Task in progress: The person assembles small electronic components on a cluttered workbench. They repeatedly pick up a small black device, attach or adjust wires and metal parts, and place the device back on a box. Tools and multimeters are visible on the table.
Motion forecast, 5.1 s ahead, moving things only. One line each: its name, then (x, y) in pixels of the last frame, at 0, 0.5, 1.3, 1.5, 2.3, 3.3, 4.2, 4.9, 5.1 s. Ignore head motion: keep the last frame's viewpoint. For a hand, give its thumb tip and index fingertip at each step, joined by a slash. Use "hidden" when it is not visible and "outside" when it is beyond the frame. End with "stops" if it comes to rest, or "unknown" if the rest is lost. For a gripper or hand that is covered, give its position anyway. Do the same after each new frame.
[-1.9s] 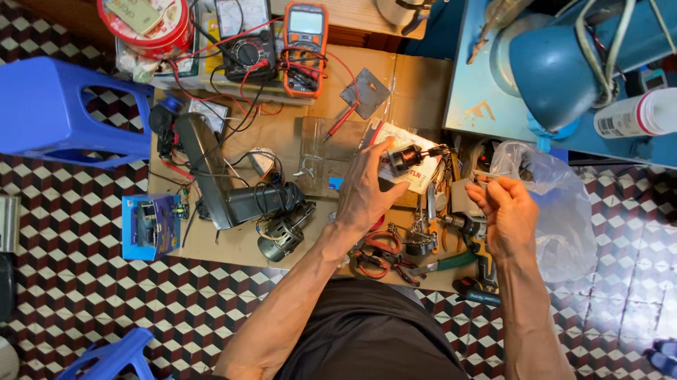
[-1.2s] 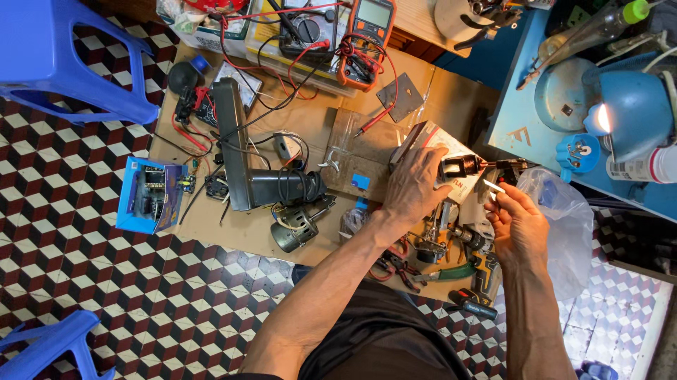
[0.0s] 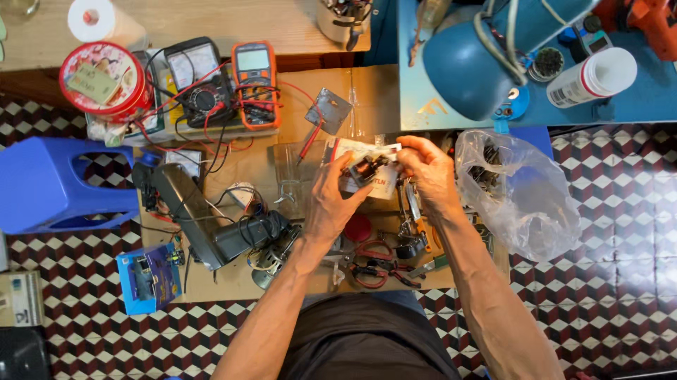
small black transformer with copper coil: (364, 170) (359, 179) (359, 181) (357, 183) (367, 179) (366, 180) (371, 173) stops
thin E-shaped metal plate: (389, 149) (375, 169) (369, 171) (368, 172) (377, 169) hidden hidden hidden hidden
thin E-shaped metal plate: (433, 108) hidden hidden hidden hidden hidden (432, 116) (404, 237) (377, 244)
left hand: (370, 189)/(349, 156) (370, 191)/(354, 165) (370, 193)/(358, 166) (370, 194)/(351, 162) (371, 194)/(359, 163) (371, 192)/(361, 167) (366, 221)/(326, 174) (394, 248)/(393, 232) (367, 255)/(366, 239)
right hand: (401, 155)/(399, 142) (387, 172)/(383, 159) (380, 172)/(374, 162) (380, 173)/(374, 163) (392, 176)/(384, 159) (391, 184)/(386, 153) (437, 120)/(455, 103) (407, 242)/(409, 231) (383, 247)/(385, 238)

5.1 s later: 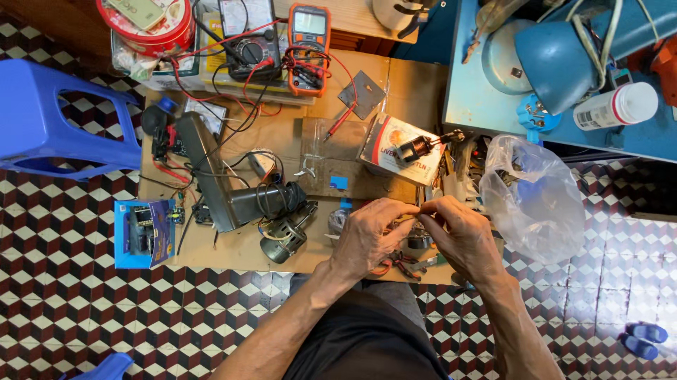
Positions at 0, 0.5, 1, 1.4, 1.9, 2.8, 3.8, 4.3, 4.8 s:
thin E-shaped metal plate: (417, 215) (399, 185) (398, 179) (397, 175) (393, 161) (401, 156) (397, 155) (405, 148) (405, 147)
left hand: (413, 222)/(414, 206) (381, 188)/(388, 187) (385, 178)/(385, 170) (386, 183)/(387, 176) (388, 165)/(389, 165) (391, 160)/(391, 159) (392, 153)/(393, 155) (392, 156)/(421, 133) (394, 159)/(417, 145)
right hand: (421, 220)/(425, 211) (410, 195)/(413, 188) (406, 185)/(408, 176) (405, 186)/(410, 167) (439, 167)/(452, 142) (426, 176)/(428, 141) (422, 175)/(423, 141) (396, 166)/(424, 162) (397, 169)/(420, 168)

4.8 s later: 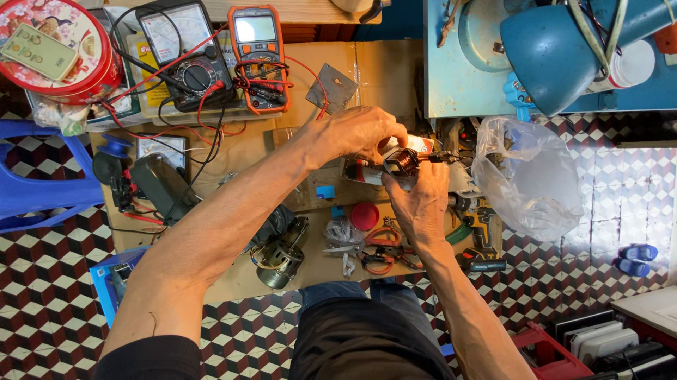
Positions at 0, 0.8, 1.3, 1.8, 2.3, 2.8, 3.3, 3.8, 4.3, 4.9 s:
thin E-shaped metal plate: hidden hidden hidden hidden hidden (520, 202) (473, 160) (480, 169) (453, 180) (470, 165)
thin E-shaped metal plate: hidden hidden hidden hidden hidden hidden (497, 160) (508, 157) (457, 96) (459, 77)
left hand: (379, 164)/(402, 145) (386, 226)/(378, 198) (506, 241)/(510, 214) (482, 252)/(477, 225) (478, 248)/(475, 221) (512, 202)/(504, 181) (464, 176)/(462, 164) (472, 186)/(468, 172) (453, 197)/(441, 187) (471, 177)/(464, 172)
right hand: (385, 177)/(410, 172) (538, 183)/(532, 173) (495, 177)/(486, 169) (466, 156)/(462, 159) (480, 161)/(479, 164) (545, 194)/(539, 193) (506, 164)/(497, 159) (507, 171)/(502, 170) (461, 105)/(454, 108) (492, 146)/(478, 143)

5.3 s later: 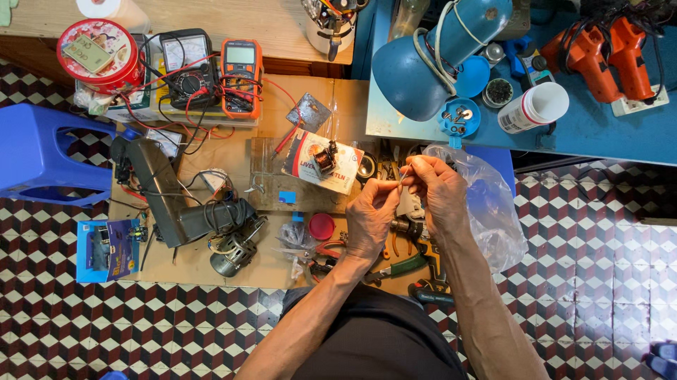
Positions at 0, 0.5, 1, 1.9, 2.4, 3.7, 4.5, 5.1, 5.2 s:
thin E-shaped metal plate: (403, 179) (395, 190) (374, 194) (387, 162) (374, 196) (347, 163) (331, 171) stops
left hand: (399, 189)/(398, 185) (393, 197)/(388, 191) (372, 207)/(357, 183) (378, 191)/(374, 177) (351, 190)/(355, 188) (325, 181)/(315, 154) (320, 186)/(318, 154) stops
right hand: (417, 162)/(411, 160) (408, 175)/(403, 168) (386, 188)/(388, 171) (414, 178)/(412, 162) (394, 194)/(392, 192) (357, 165)/(354, 165) (340, 171)/(338, 174) stops

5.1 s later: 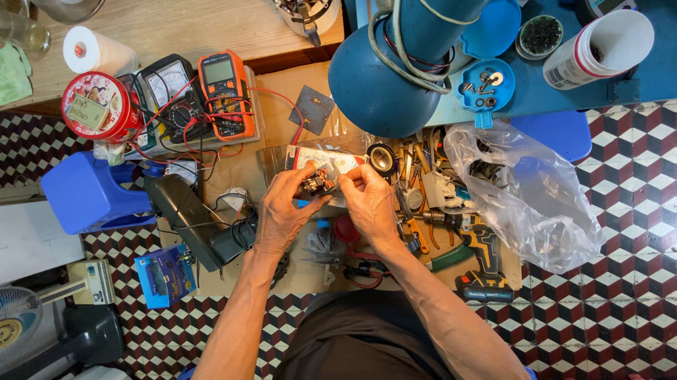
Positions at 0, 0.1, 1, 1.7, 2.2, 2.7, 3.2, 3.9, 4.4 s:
small black transformer with copper coil: (316, 184) (316, 184) (318, 182) (320, 178) (317, 169) stops
thin E-shaped metal plate: hidden hidden hidden hidden hidden (403, 145) (417, 177) (391, 193) (268, 233)
left hand: (326, 199)/(312, 165) (326, 201)/(312, 166) (326, 196)/(311, 163) (328, 192)/(312, 165) (320, 223)/(278, 174) (384, 220)/(382, 194) (412, 171)/(422, 149) (400, 189)/(415, 161) (284, 227)/(301, 212)
right hand: (342, 176)/(346, 182) (341, 177)/(343, 184) (343, 195)/(334, 171) (400, 125)/(403, 118) (409, 82)/(420, 72) (426, 150)/(428, 142) (422, 187)/(423, 180) (404, 204)/(405, 193) (355, 214)/(357, 192)

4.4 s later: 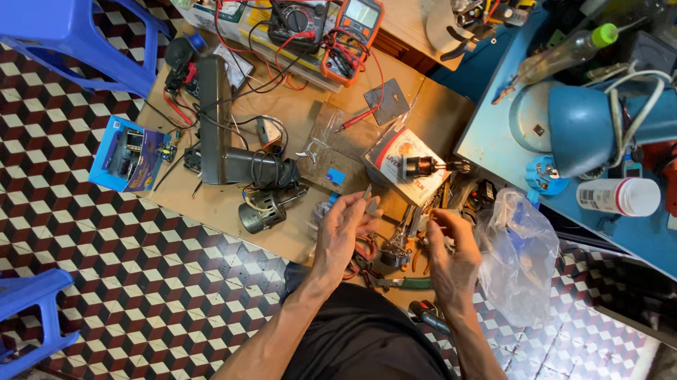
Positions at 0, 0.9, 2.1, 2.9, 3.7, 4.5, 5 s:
small black transformer with copper coil: (420, 167) (419, 173) (418, 172) (421, 175) (421, 176) (422, 175) (420, 182)
thin E-shaped metal plate: (369, 201) (394, 174) (396, 175) (406, 185) (409, 195) (411, 181) hidden
left hand: (361, 201)/(369, 196) (381, 171)/(394, 167) (382, 177)/(382, 167) (396, 186)/(398, 185) (405, 187)/(403, 189) (399, 193)/(404, 175) (363, 209)/(358, 185)
right hand: (428, 225)/(437, 209) (401, 189)/(424, 186) (399, 193)/(423, 184) (415, 211)/(428, 187) (414, 214)/(427, 189) (416, 211)/(429, 186) (520, 287)/(516, 275)

